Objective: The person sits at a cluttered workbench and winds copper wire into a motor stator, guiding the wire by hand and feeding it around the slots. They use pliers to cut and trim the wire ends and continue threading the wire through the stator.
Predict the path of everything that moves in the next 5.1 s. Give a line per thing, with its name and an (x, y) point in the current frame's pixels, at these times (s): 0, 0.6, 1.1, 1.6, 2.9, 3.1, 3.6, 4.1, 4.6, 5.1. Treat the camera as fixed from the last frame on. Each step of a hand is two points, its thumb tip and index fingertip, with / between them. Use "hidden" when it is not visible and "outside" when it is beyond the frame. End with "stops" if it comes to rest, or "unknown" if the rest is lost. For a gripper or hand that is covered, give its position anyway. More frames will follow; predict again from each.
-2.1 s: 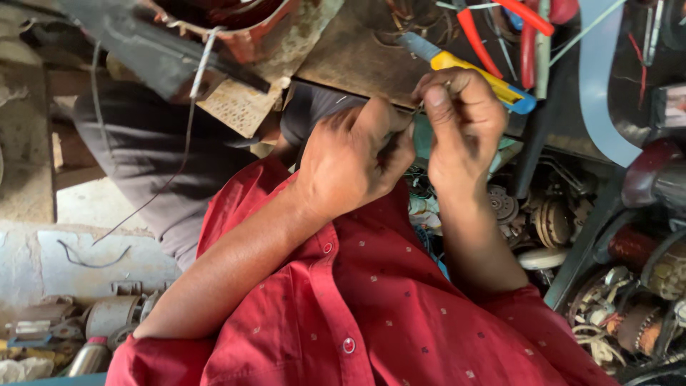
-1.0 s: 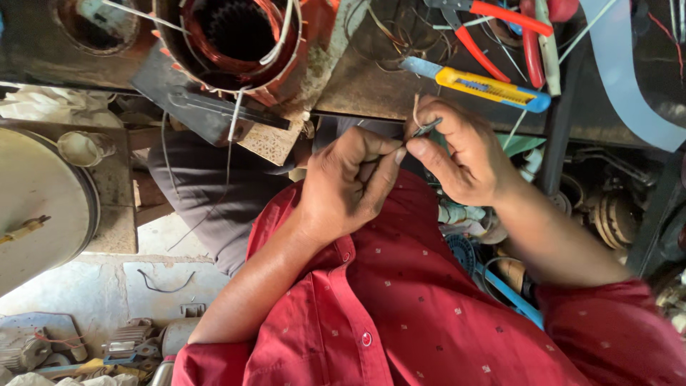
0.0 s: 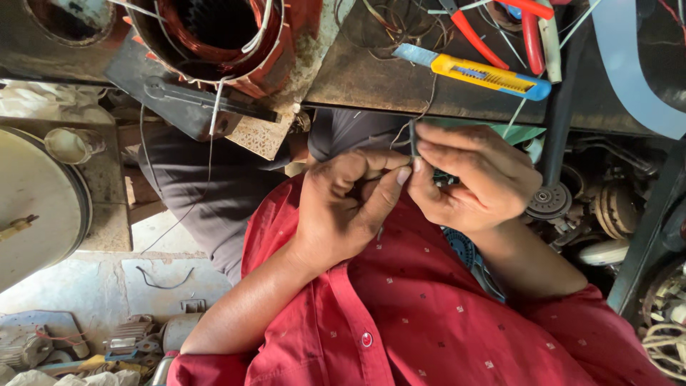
short dark insulated wire: (413, 157) (400, 162) (403, 134) (382, 151) (250, 198) (186, 247) (43, 356) (45, 353) (72, 358) (83, 356)
orange-red handled cutting pliers: (475, 14) (475, 14) (475, 14) (475, 14) (530, 39) (355, 165) (149, 270) (154, 276) (166, 288) (171, 290)
left hand: (401, 177)/(402, 165) (384, 178)/(387, 173) (383, 163)/(398, 144) (365, 158)/(365, 155) (261, 223)/(256, 220) (133, 245)/(149, 239) (66, 359)/(51, 373) (68, 355)/(64, 373) (86, 363)/(78, 378) (83, 361)/(79, 372)
right hand: (421, 150)/(426, 140) (483, 136)/(497, 96) (422, 142)/(419, 130) (396, 144)/(400, 143) (528, 37)/(520, 27) (359, 186)/(362, 189) (161, 286)/(136, 279) (168, 298)/(166, 287) (188, 306)/(192, 299) (193, 306)/(204, 298)

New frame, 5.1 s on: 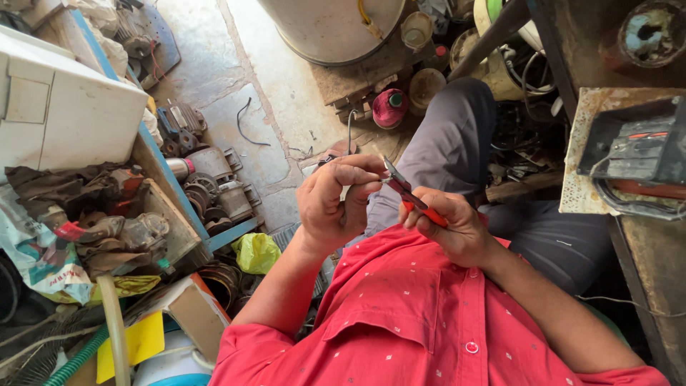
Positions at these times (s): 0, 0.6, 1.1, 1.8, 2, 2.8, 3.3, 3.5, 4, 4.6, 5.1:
short dark insulated wire: (384, 175) (385, 185) (382, 182) (413, 171) (413, 174) (387, 176) (386, 178) (390, 172) (383, 188) (545, 292) (541, 338)
orange-red handled cutting pliers: (413, 199) (419, 207) (420, 203) (430, 204) (430, 206) (413, 203) (412, 206) (413, 201) (600, 306) outside outside
left hand: (375, 175)/(368, 177) (376, 192)/(377, 187) (391, 195)/(390, 174) (409, 177)/(416, 164) (408, 180)/(417, 166) (386, 184)/(390, 171) (379, 189)/(384, 179) (378, 183)/(388, 172) (383, 195)/(384, 193) (530, 288)/(539, 283) (521, 336)/(541, 338)
right hand: (414, 225)/(413, 227) (417, 228)/(420, 231) (424, 227)/(424, 230) (433, 229)/(425, 227) (434, 231)/(428, 232) (420, 223)/(417, 228) (424, 225)/(424, 230) (420, 214)/(426, 213) (596, 317)/(589, 298) (536, 307)/(563, 299) (554, 350)/(548, 356)

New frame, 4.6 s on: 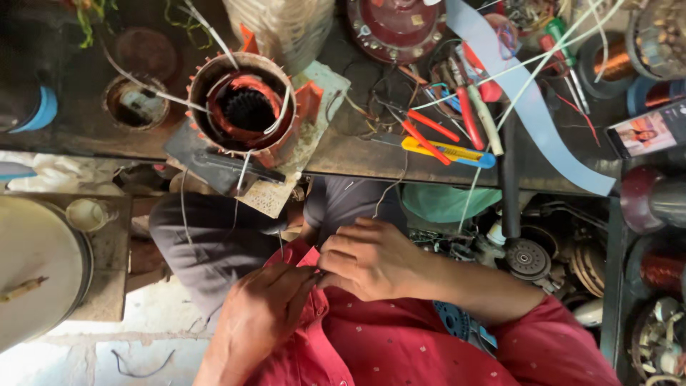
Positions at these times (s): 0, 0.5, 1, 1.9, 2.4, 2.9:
short dark insulated wire: (318, 276) (347, 310) (352, 304) (304, 277) (294, 244) (364, 229)
left hand: (309, 286)/(308, 276) (342, 325)/(341, 317) (341, 317)/(341, 304) (301, 289)/(303, 282) (286, 256)/(289, 256) (352, 236)/(350, 228)
right hand: (328, 290)/(329, 265) (355, 312)/(369, 309) (365, 301)/(377, 301) (323, 271)/(315, 250) (435, 154)/(433, 155) (461, 118)/(483, 112)

